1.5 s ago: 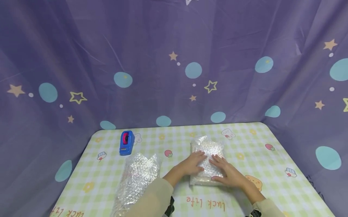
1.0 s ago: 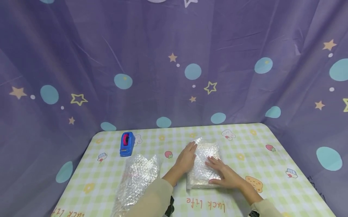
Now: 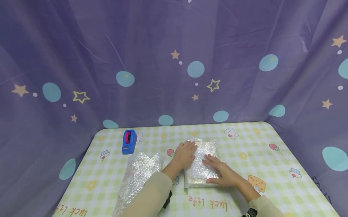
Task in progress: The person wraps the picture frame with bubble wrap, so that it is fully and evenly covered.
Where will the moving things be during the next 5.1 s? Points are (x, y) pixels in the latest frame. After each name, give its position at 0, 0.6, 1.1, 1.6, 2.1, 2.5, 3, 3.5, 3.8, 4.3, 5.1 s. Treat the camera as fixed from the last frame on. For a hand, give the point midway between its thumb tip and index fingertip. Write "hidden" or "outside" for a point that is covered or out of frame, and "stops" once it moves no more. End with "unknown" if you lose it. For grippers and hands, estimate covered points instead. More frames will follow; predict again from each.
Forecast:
left hand: (192, 151) (194, 150) (185, 146) (145, 134) (120, 146) (122, 147) (121, 148) (122, 148) (121, 148) (121, 145) (118, 144)

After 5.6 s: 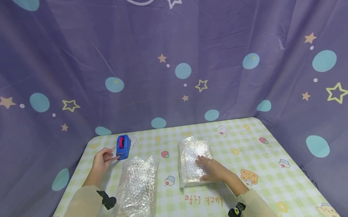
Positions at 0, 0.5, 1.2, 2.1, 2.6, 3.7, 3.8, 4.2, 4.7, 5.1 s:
left hand: (106, 151) (111, 150) (112, 154) (112, 155) (112, 160) (109, 164) (109, 166) (112, 170) (112, 162) (112, 162)

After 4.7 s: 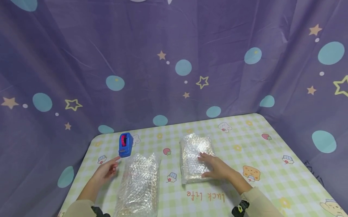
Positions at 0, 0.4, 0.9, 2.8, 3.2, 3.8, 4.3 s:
strip of clear tape: hidden hidden hidden hidden hidden (131, 148) (155, 151)

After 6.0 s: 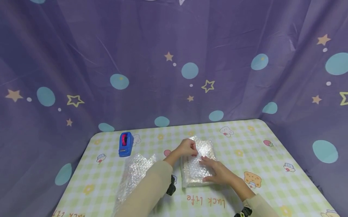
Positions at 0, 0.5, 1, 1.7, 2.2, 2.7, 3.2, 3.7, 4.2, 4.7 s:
left hand: (192, 153) (192, 154) (192, 154) (186, 153) (183, 154) (185, 150) (192, 160) (192, 161) (189, 160) (179, 165)
right hand: (197, 171) (197, 170) (198, 166) (198, 166) (198, 166) (198, 170) (196, 160) (194, 161) (195, 160) (214, 162)

